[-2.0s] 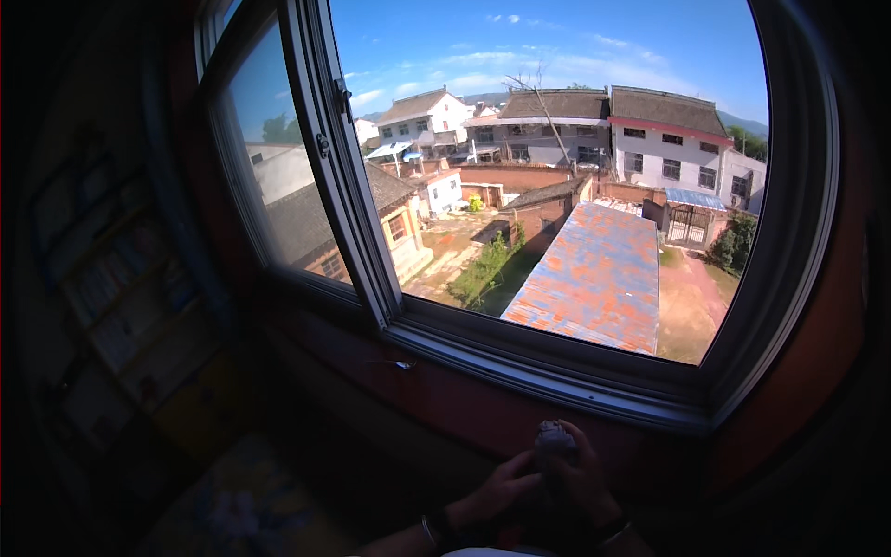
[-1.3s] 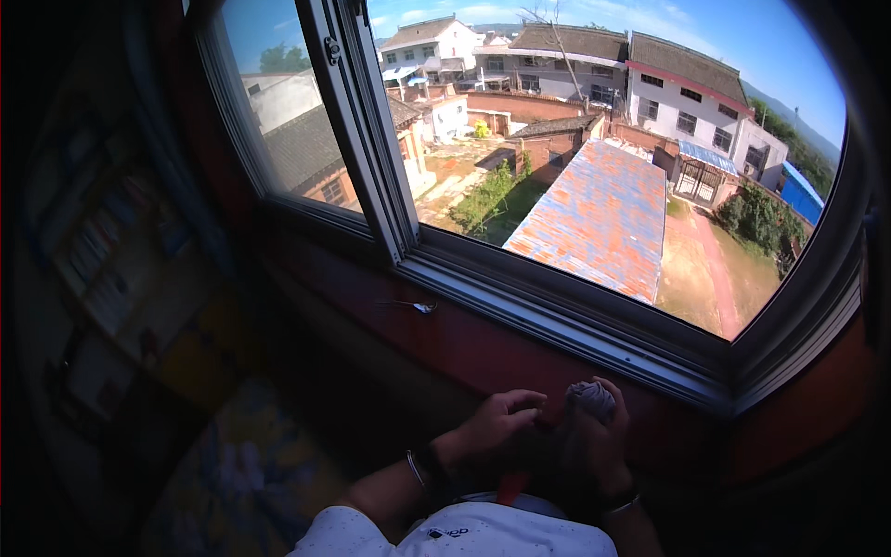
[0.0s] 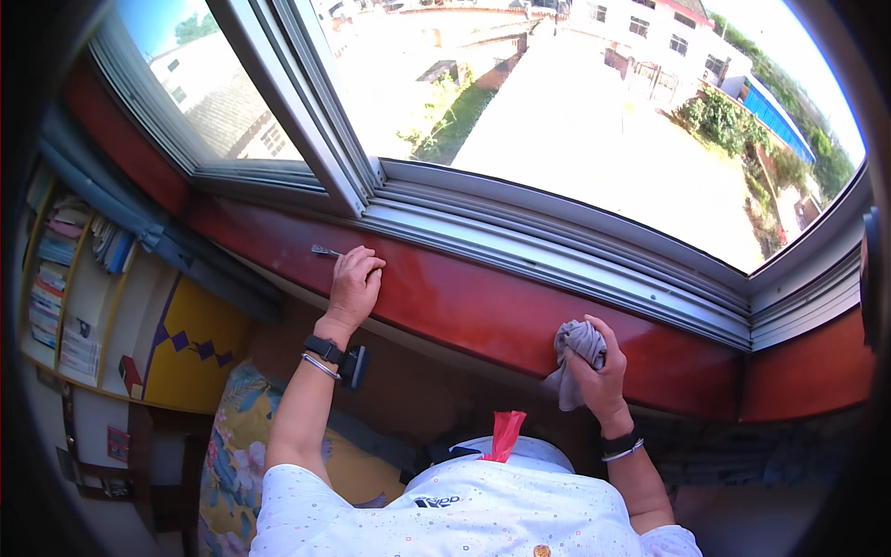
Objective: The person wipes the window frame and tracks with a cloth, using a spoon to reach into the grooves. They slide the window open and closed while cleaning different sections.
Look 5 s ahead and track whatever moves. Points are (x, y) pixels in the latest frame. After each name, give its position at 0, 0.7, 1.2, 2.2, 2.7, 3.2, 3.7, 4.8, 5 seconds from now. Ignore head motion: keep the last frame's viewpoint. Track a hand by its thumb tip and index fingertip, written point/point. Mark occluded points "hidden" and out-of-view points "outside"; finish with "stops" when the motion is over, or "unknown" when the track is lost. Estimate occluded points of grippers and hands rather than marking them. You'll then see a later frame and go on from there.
gray cleaning cloth: (575, 356) (573, 357) (573, 356) (571, 355) (571, 354) (574, 353) (544, 308) (706, 375) (714, 343)
aluminum-framed sliding glass window pane: (223, 91) (223, 91) (223, 91) (242, 66) (255, 66) (277, 75) (272, 102) (331, 135) (331, 135)
left hand: (377, 268)/(380, 261) (379, 213)/(375, 200) (373, 194)/(369, 186) (340, 159)/(341, 157) (335, 155)/(334, 157) (361, 160)/(359, 160) (398, 188)/(397, 179) (414, 238)/(414, 235) (420, 228)/(422, 226)
right hand: (569, 348)/(584, 315) (565, 349)/(583, 316) (566, 349)/(583, 315) (561, 351)/(580, 318) (559, 350)/(580, 316) (563, 351)/(584, 317) (528, 302)/(535, 273) (701, 344)/(706, 337) (720, 311)/(728, 306)

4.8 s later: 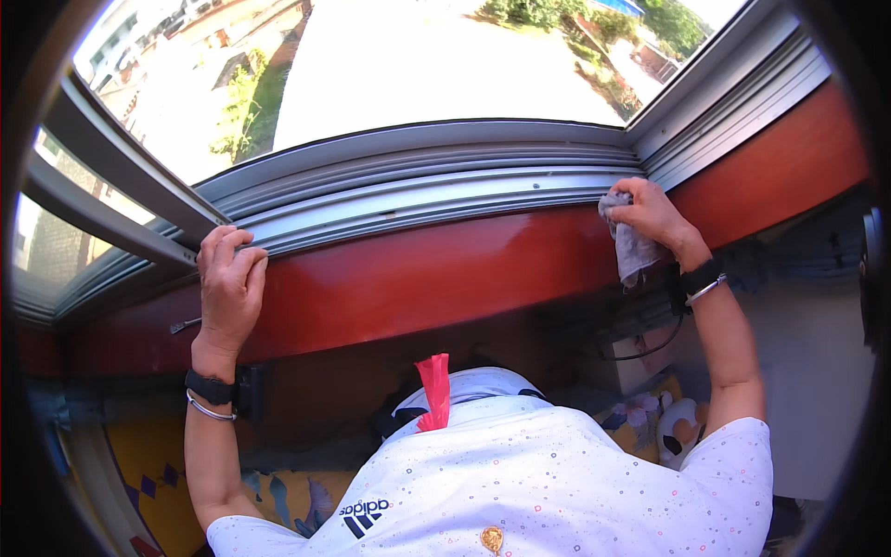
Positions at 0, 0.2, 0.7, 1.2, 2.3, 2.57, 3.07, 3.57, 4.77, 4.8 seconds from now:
gray cleaning cloth: (626, 234) (617, 201) (548, 230) (518, 235) (490, 281) (485, 281) (479, 284) (475, 284) (464, 290) (464, 291)
aluminum-framed sliding glass window pane: (84, 209) (84, 209) (84, 209) (84, 209) (52, 196) (45, 199) (66, 164) (158, 33) outside outside
left hand: (259, 254)/(258, 251) (259, 240)/(260, 236) (255, 270)/(256, 265) (232, 264)/(233, 259) (153, 206)/(143, 191) (142, 200)/(150, 190) (194, 170)/(194, 170) (329, 107)/(317, 112) (601, 92)/(572, 99) (605, 93)/(576, 101)
right hand: (607, 208)/(608, 200) (611, 170)/(616, 162) (530, 188)/(537, 190) (511, 207)/(514, 193) (501, 271)/(498, 246) (491, 270)/(489, 246) (488, 272)/(487, 248) (480, 277)/(481, 251) (471, 287)/(470, 257) (471, 288)/(470, 258)

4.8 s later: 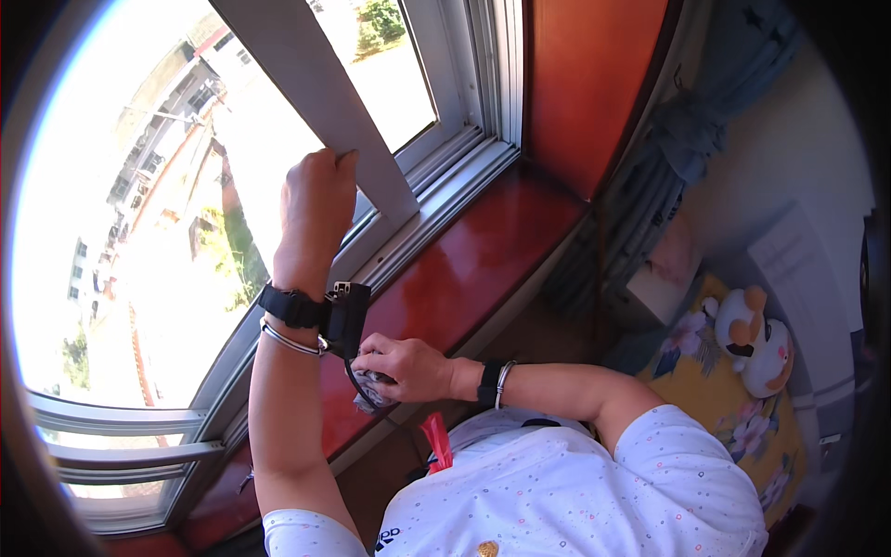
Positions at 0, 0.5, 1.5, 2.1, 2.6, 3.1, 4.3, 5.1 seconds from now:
gray cleaning cloth: (370, 387) (362, 385) (360, 388) (361, 387) (361, 390) (379, 378) (296, 314) (422, 215)
aluminum-framed sliding glass window pane: (188, 209) (203, 162) (219, 138) (224, 141) (213, 184) stops
left hand: (350, 151)/(343, 177) (414, 99)/(405, 129) (454, 74)/(447, 99) (457, 81)/(447, 95) (458, 116)/(451, 106) (294, 386)/(279, 367) (301, 381)/(277, 367) (296, 383)/(269, 370)
right hand: (377, 379)/(359, 362) (370, 391)/(360, 375) (359, 385)/(340, 364) (360, 388)/(342, 371) (364, 379)/(348, 362) (372, 364)/(359, 346) (317, 310)/(311, 312) (434, 198)/(427, 191)

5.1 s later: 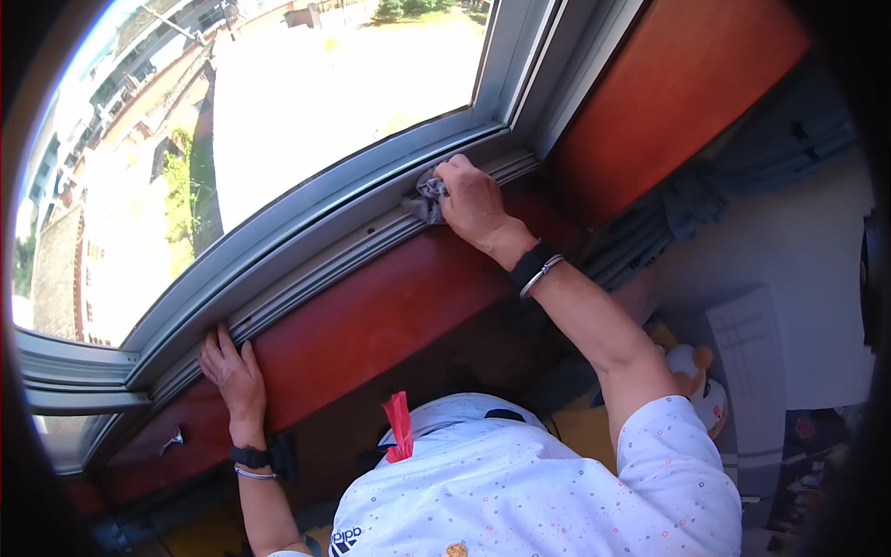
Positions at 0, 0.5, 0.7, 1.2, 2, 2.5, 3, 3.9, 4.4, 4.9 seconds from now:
gray cleaning cloth: (427, 198) (393, 217) (503, 160) hidden (508, 149) outside hidden outside hidden (147, 316)
left hand: (244, 341)/(218, 320) (249, 340)/(222, 319) (254, 334)/(226, 314) (266, 331)/(239, 318) (258, 340)/(228, 322) (289, 301)/(260, 286) (289, 314)/(261, 303) (240, 329)/(214, 311) (207, 418)/(190, 408) (226, 444)/(215, 434)
right hand: (444, 185)/(440, 176) (414, 208)/(402, 208) (519, 145)/(518, 134) unknown

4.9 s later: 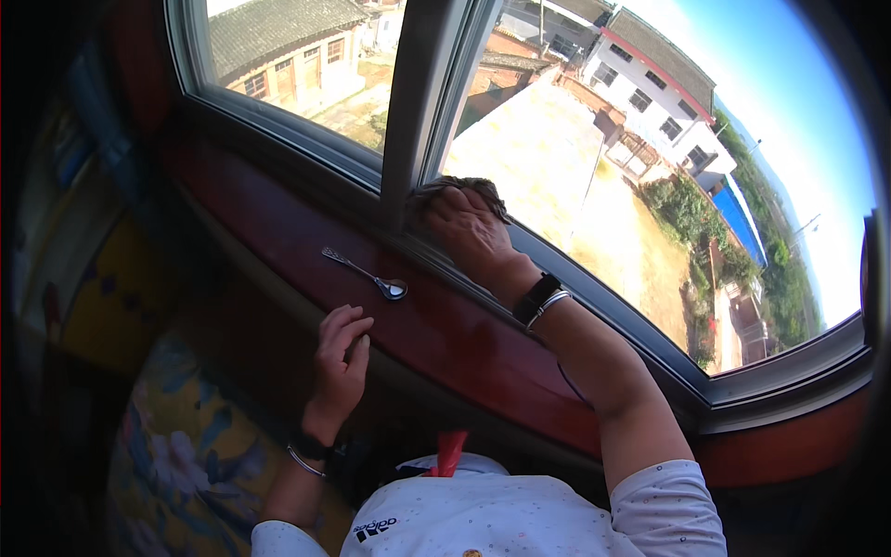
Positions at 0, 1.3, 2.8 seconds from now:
gray cleaning cloth: (466, 195) (536, 284) (528, 350)
left hand: (363, 336)/(369, 320) (363, 344)/(373, 331) (340, 262)/(344, 253)
right hand: (443, 228)/(427, 217) (533, 305)/(524, 284) (529, 379)/(525, 348)

